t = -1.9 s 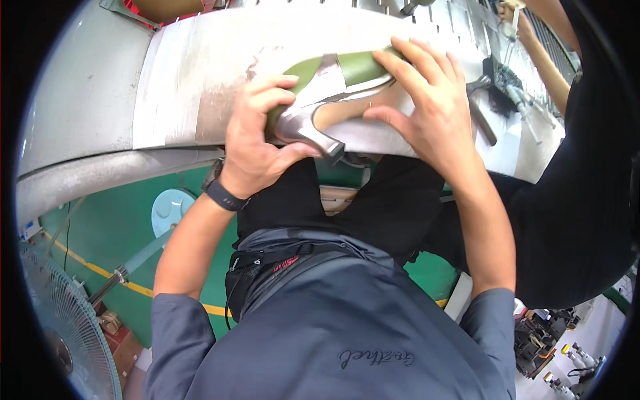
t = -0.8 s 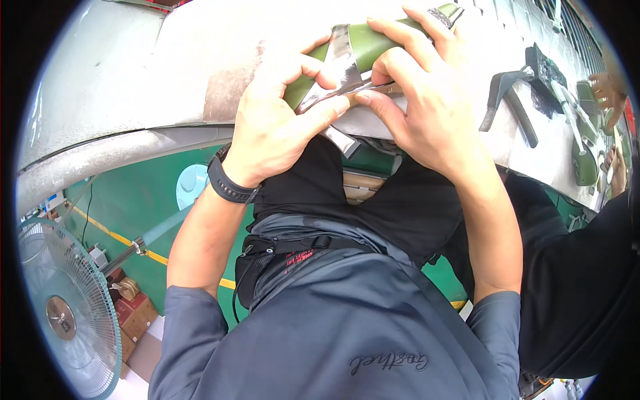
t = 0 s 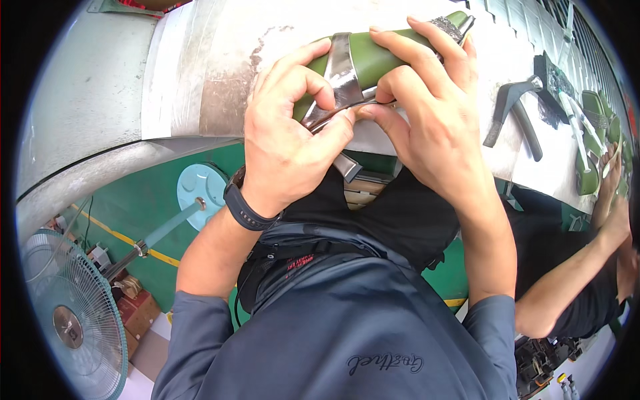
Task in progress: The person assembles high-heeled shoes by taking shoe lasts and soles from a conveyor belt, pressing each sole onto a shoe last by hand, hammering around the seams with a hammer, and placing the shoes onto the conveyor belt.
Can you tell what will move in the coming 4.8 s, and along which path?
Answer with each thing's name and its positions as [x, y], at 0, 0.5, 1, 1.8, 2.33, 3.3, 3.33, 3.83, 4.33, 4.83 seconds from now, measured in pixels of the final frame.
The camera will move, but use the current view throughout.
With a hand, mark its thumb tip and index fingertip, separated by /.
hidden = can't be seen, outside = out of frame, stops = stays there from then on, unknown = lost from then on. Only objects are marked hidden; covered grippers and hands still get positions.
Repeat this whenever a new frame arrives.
green shoe last with silver high-heeled shoe: [360, 68] [374, 67] [377, 65] [402, 74] [405, 80] [411, 79] [411, 80] [412, 83] [382, 80] [378, 78]
black shoemaker's hammer: [512, 100] [512, 100] [512, 100] [505, 136] [516, 121] [527, 99] [523, 101] [437, 175] [424, 176] [399, 186]
left hand: [342, 113]/[323, 102] [363, 103]/[359, 23] [375, 97]/[374, 25] [410, 99]/[448, 15] [402, 107]/[450, 24] [401, 115]/[446, 21] [401, 114]/[446, 20] [403, 111]/[446, 17] [383, 78]/[394, 37] [386, 79]/[394, 37]
right hand: [376, 110]/[373, 62] [408, 94]/[403, 22] [403, 83]/[399, 14] [479, 102]/[487, 79] [476, 100]/[480, 70] [481, 83]/[479, 54] [477, 90]/[478, 58] [410, 138]/[425, 111] [392, 143]/[403, 112] [365, 163]/[372, 127]

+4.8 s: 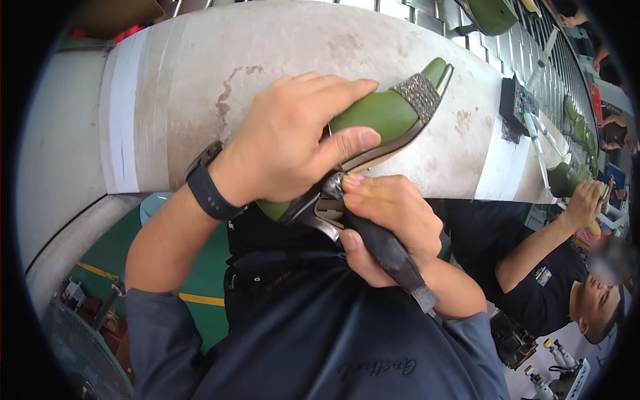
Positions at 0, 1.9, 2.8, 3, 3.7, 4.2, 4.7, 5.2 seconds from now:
green shoe last with silver high-heeled shoe: [355, 130] [475, 206] [282, 120] [287, 116] [286, 115] [282, 112] [287, 109] [285, 117]
black shoemaker's hammer: [380, 245] [550, 380] [415, 249] [413, 235] [416, 229] [422, 206] [435, 197] [424, 233]
left hand: [364, 133]/[373, 82] [476, 235]/[565, 142] [344, 208]/[320, 178] [336, 190]/[321, 160] [341, 192]/[321, 165] [334, 192]/[324, 171] [326, 185]/[336, 173] [327, 181]/[332, 167]
right hand: [345, 218]/[354, 192] [528, 375]/[569, 327] [385, 224]/[376, 204] [386, 204]/[374, 186] [391, 216]/[381, 187] [393, 201]/[386, 174] [397, 202]/[392, 170] [379, 227]/[380, 198]

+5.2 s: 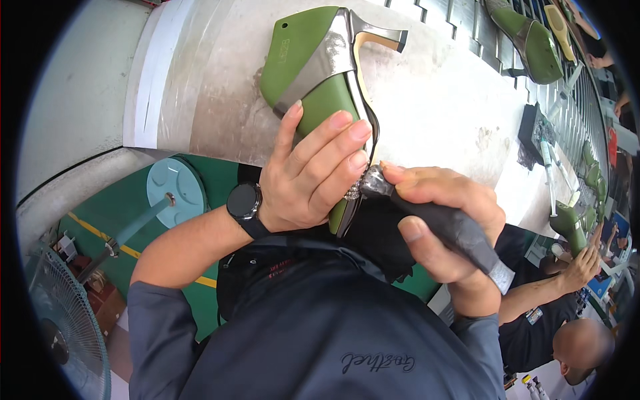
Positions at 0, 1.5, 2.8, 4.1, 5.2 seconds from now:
green shoe last with silver high-heeled shoe: [325, 98] [333, 131] [327, 94] [506, 10] [506, 10]
black shoemaker's hammer: [445, 222] [462, 99] [445, 48] [469, 114] [469, 114]
tan sole with silver heel: outside outside outside outside [370, 38]
left hand: [352, 167]/[362, 151] [355, 194]/[367, 176] [352, 177]/[358, 149] outside unknown
right hand: [399, 216]/[405, 186] [416, 87]/[402, 79] [397, 45]/[389, 49] [481, 49]/[516, 40] [355, 139]/[370, 98]

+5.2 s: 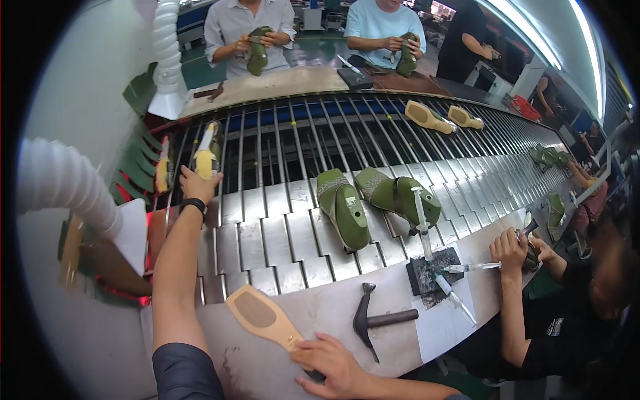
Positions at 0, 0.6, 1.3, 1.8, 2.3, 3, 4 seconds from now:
tan sole with silver heel: [272, 325] [313, 305] [315, 318] [301, 339] [301, 340] [337, 396] outside
green shoe last with silver straps: [207, 152] [192, 202] [237, 379] outside outside outside outside
left hand: [217, 175]/[180, 164] [198, 235]/[166, 208] [218, 399]/[205, 393] outside outside outside outside
right hand: [300, 376]/[294, 354] [309, 353]/[309, 340] [314, 337]/[324, 349] [324, 340]/[332, 356] [341, 365]/[345, 352] [348, 393]/[342, 389] outside

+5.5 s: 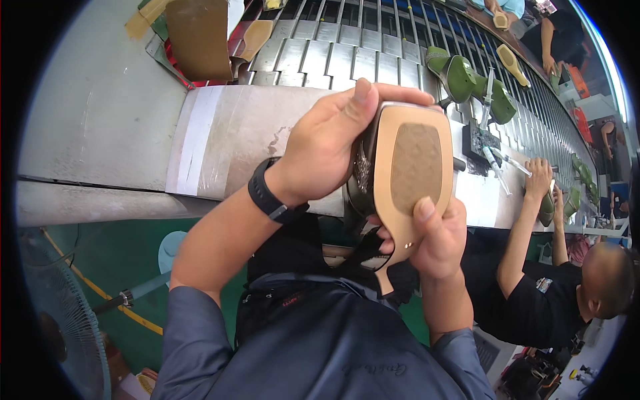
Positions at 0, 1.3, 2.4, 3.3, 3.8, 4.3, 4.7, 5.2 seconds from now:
tan sole with silver heel: [408, 190] [359, 246] [285, 208] [380, 212] [342, 212] [330, 211] [330, 211] [350, 171]
green shoe last with silver straps: [368, 165] [358, 199] [322, 185] [384, 188] [320, 198] [314, 195] [314, 197] [327, 173]
left hand: [365, 71]/[426, 97] [365, 208]/[340, 186] [280, 140]/[259, 129] [279, 160]/[326, 161] [306, 119]/[344, 140] [279, 129]/[341, 142] [279, 130]/[341, 142] [352, 87]/[364, 102]
right hand: [420, 195]/[388, 192] [362, 262]/[355, 267] [319, 237]/[327, 239] [459, 202]/[442, 187] [346, 186]/[350, 145] [333, 181]/[334, 163] [333, 181]/[331, 163] [349, 133]/[364, 123]

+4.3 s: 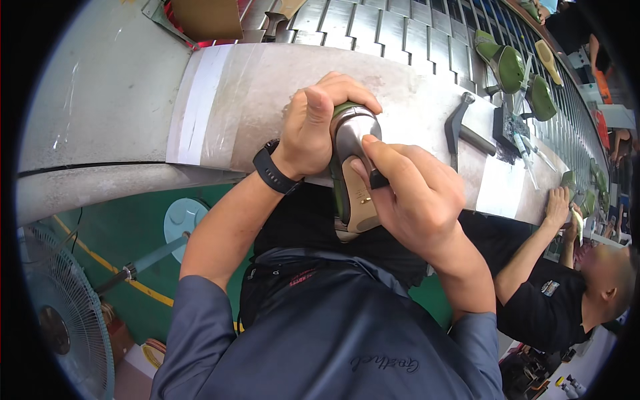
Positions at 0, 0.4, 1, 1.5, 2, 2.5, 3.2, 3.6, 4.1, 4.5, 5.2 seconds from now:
tan sole with silver heel: [360, 192] [359, 192] [380, 145] [393, 151] [395, 152] [395, 150] [393, 148] [384, 142] [361, 155] [358, 158] [381, 146]
green shoe last with silver straps: [342, 172] [341, 174] [354, 145] [365, 148] [366, 147] [366, 148] [365, 146] [361, 142] [363, 125] [367, 123] [376, 116]
left hand: [305, 90]/[373, 111] [305, 92]/[372, 111] [390, 50]/[400, 68] [411, 57]/[407, 70] [413, 55]/[406, 69] [409, 52]/[406, 67] [403, 51]/[406, 65] [372, 52]/[375, 59] [339, 159]/[328, 138] [351, 158]/[342, 140] [361, 123]/[355, 102]
right hand: [364, 156]/[370, 136] [363, 157]/[365, 136] [383, 101]/[400, 92] [379, 99]/[401, 118] [384, 110]/[414, 129] [380, 121]/[408, 141] [382, 156]/[404, 148] [372, 132]/[395, 110] [378, 155]/[388, 129] [366, 159]/[378, 142] [396, 180]/[402, 169]

